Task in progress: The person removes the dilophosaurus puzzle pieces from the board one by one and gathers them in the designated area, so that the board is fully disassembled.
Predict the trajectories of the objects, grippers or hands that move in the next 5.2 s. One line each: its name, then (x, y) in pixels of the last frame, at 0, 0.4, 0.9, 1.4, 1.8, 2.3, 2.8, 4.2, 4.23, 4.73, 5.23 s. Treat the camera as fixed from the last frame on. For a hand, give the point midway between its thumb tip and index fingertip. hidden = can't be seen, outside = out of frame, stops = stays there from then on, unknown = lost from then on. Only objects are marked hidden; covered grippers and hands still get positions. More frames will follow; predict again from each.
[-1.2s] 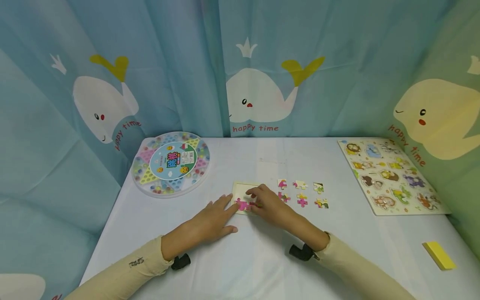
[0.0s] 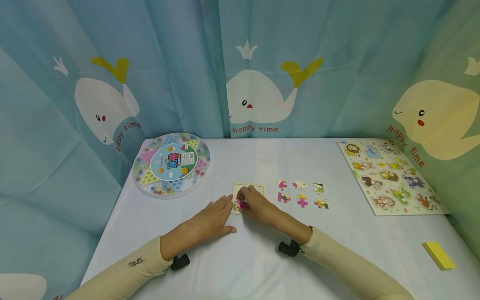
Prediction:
pink and green corner puzzle piece: (238, 205) (239, 205) (246, 202) (284, 200) (291, 207) (284, 209) (284, 211) hidden hidden (285, 211) (285, 211)
pink edge puzzle piece: (249, 207) (249, 207) (249, 207) (249, 207) (249, 207) (249, 207) (249, 207) (247, 205) (248, 204) (294, 199) (304, 214)
right hand: (249, 205) (249, 204) (258, 198) (294, 199) (301, 204) (293, 207) (289, 204) (261, 206) (262, 205) (305, 201) (317, 214)

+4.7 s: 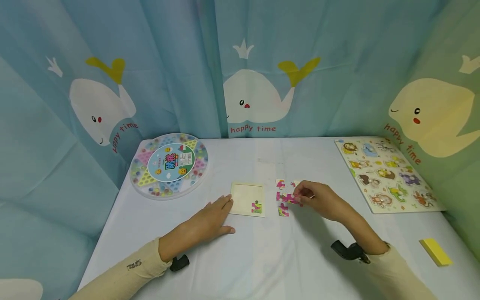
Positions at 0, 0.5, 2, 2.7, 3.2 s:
pink edge puzzle piece: (293, 198) (302, 214) stops
green and pink corner puzzle piece: (257, 208) (257, 208) (256, 207) (294, 195) (325, 216)
right hand: (304, 200) (316, 213) (264, 208) (301, 198) (333, 215)

